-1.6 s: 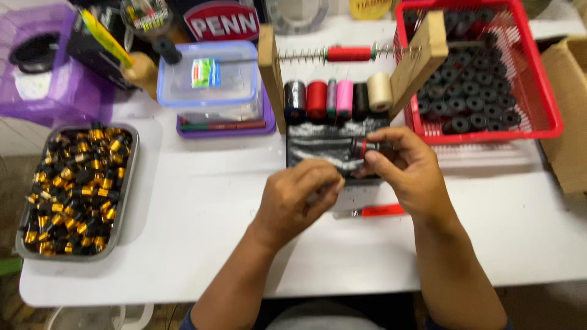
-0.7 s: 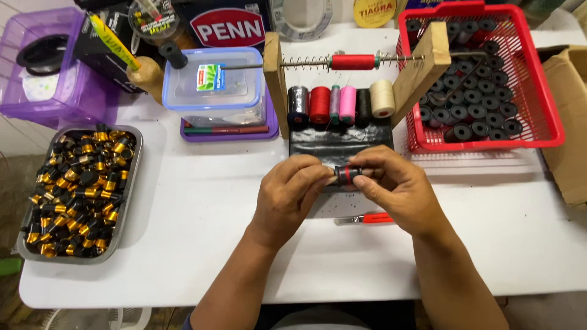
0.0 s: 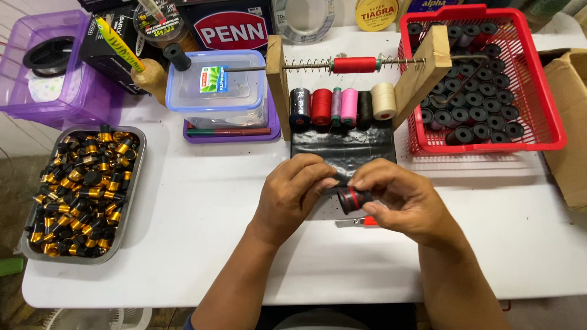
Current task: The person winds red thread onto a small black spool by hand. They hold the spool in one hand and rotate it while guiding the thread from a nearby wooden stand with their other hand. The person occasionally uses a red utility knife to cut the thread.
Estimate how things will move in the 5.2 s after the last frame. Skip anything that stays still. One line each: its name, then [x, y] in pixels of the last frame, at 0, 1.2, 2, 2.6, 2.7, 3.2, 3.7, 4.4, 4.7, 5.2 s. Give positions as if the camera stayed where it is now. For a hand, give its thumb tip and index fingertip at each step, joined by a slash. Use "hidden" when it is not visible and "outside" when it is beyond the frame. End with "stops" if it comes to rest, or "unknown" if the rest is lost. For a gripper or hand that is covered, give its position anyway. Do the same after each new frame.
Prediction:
small black spool with red thread bands: [354, 198] [381, 154] [349, 186] [350, 196] [352, 199] [409, 211] [412, 148] [350, 180] [346, 193] [360, 207]
left hand: [334, 177]/[335, 170] [351, 200]/[351, 201] [324, 174]/[328, 173] [323, 169]/[326, 168] [324, 169]/[327, 169] [340, 188]/[339, 156] [355, 207]/[358, 206] [330, 183]/[332, 183] [324, 172]/[325, 172] [325, 171]/[329, 169]
right hand: [362, 207]/[359, 186] [385, 160]/[388, 144] [355, 194]/[353, 174] [358, 205]/[354, 186] [360, 208]/[357, 189] [429, 218]/[417, 195] [424, 153]/[422, 140] [354, 191]/[352, 172] [352, 203]/[349, 186] [372, 216]/[368, 201]

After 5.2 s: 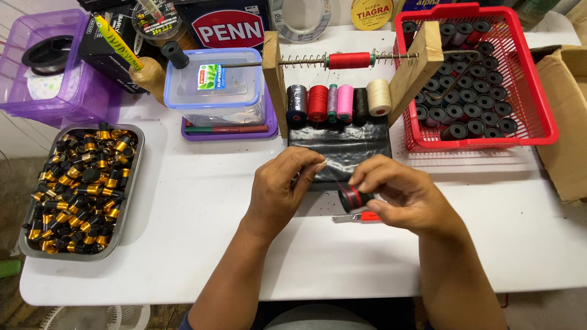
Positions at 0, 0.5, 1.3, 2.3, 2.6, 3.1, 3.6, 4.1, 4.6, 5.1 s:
small black spool with red thread bands: [355, 197] [424, 150] [368, 156] [339, 186] [341, 190] [387, 198] [413, 141] [372, 153] [341, 179] [341, 186]
left hand: [321, 162]/[324, 160] [349, 203]/[352, 182] [337, 193]/[341, 189] [317, 161]/[320, 160] [317, 160]/[320, 159] [329, 171]/[327, 169] [354, 207]/[357, 199] [343, 196]/[349, 193] [321, 172]/[325, 169] [319, 162]/[322, 159]
right hand: [367, 206]/[363, 191] [445, 151]/[440, 140] [375, 160]/[376, 144] [347, 196]/[345, 176] [348, 201]/[345, 181] [407, 208]/[401, 186] [429, 146]/[429, 133] [376, 162]/[379, 144] [348, 185]/[346, 172] [348, 196]/[346, 179]

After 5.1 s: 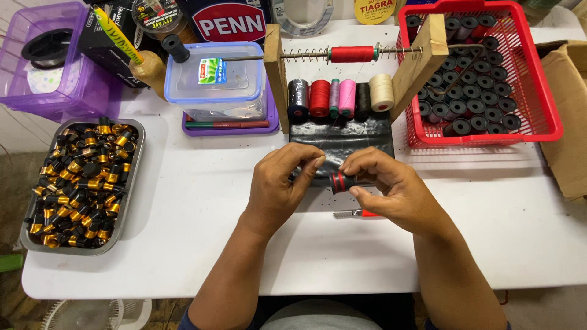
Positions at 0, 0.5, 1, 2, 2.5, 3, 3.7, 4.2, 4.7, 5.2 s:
small black spool with red thread bands: [343, 182] [368, 192] [410, 171] [353, 162] [344, 175] [344, 175] [346, 182] [385, 191] [406, 136] [372, 149]
left hand: [321, 156]/[324, 154] [325, 159]/[330, 158] [342, 180]/[338, 167] [335, 178]/[335, 178] [327, 162]/[329, 160] [327, 160]/[328, 158] [327, 159]/[328, 156] [334, 165]/[337, 155] [353, 201]/[355, 196] [344, 192]/[348, 189]
right hand: [350, 191]/[348, 174] [380, 199]/[377, 179] [434, 173]/[423, 157] [359, 171]/[361, 150] [350, 185]/[348, 164] [349, 187]/[348, 170] [351, 192]/[349, 178] [400, 199]/[397, 180] [421, 138]/[417, 128] [379, 154]/[381, 140]

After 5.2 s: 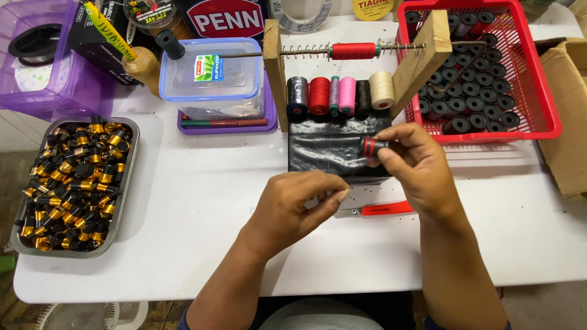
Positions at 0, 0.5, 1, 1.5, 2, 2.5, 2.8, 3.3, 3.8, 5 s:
small black spool with red thread bands: [373, 148] [342, 173] [341, 177] [342, 182] [384, 190] [410, 136] [396, 138] [364, 152] [341, 172] [346, 184]
left hand: [346, 193]/[350, 189] [318, 161]/[321, 159] [318, 154]/[321, 152] [320, 153]/[323, 151] [329, 157]/[332, 154] [349, 205]/[352, 197] [349, 201]/[356, 197] [335, 187]/[340, 184] [320, 164]/[322, 162] [321, 154]/[325, 151]
right hand: [380, 153]/[382, 138] [348, 184]/[347, 164] [349, 189]/[346, 171] [349, 194]/[346, 176] [401, 197]/[396, 177] [425, 139]/[423, 126] [406, 140]/[408, 127] [369, 160]/[372, 143] [349, 175]/[346, 164] [352, 195]/[349, 177]

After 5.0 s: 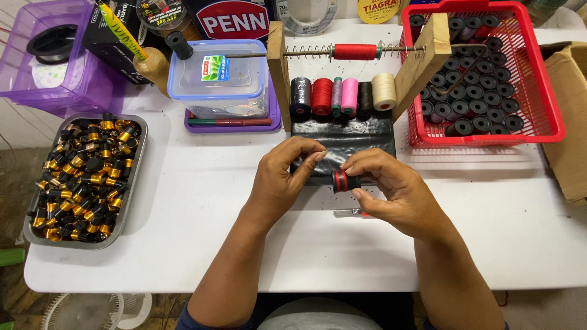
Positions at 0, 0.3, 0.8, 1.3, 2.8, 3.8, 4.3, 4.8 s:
small black spool with red thread bands: [346, 182] [357, 185] [421, 133] [379, 143] [337, 178] [399, 179] [402, 137] [377, 145]
left hand: [322, 152]/[325, 149] [328, 154]/[331, 153] [355, 203]/[357, 189] [344, 194]/[348, 188] [317, 153]/[320, 149] [336, 173]/[339, 163] [346, 205]/[351, 202] [341, 197]/[346, 193]
right hand: [351, 192]/[348, 174] [365, 195]/[363, 175] [438, 137]/[434, 125] [388, 148]/[387, 135] [344, 188]/[342, 171] [420, 183]/[414, 165] [416, 139]/[416, 129] [385, 150]/[388, 136]

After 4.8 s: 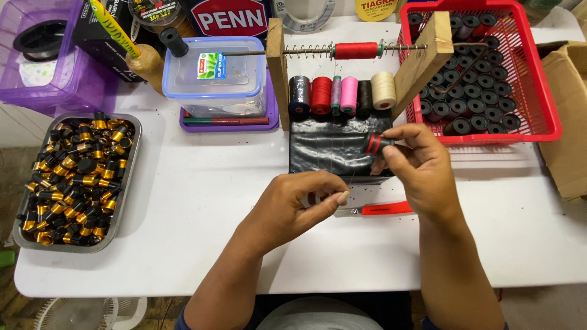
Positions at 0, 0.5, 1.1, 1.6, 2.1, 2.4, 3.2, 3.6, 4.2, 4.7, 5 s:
small black spool with red thread bands: [378, 145] [347, 164] [342, 177] [344, 181] [377, 186] [422, 155] [359, 156] [339, 174] [337, 177] [340, 174] [334, 186]
left hand: [344, 199]/[349, 194] [322, 169]/[324, 170] [320, 156]/[323, 156] [323, 156]/[326, 154] [332, 161]/[335, 159] [347, 194]/[352, 163] [333, 198]/[336, 195] [315, 169]/[318, 170] [313, 163]/[316, 161] [311, 161]/[313, 159] [309, 155]/[311, 152]
right hand: [386, 150]/[388, 136] [358, 170]/[355, 158] [349, 189]/[348, 174] [350, 193]/[349, 178] [390, 194]/[391, 176] [442, 159]/[442, 143] [367, 164]/[370, 150] [351, 178]/[345, 170] [347, 184]/[342, 171] [349, 180]/[346, 168] [341, 196]/[340, 178]

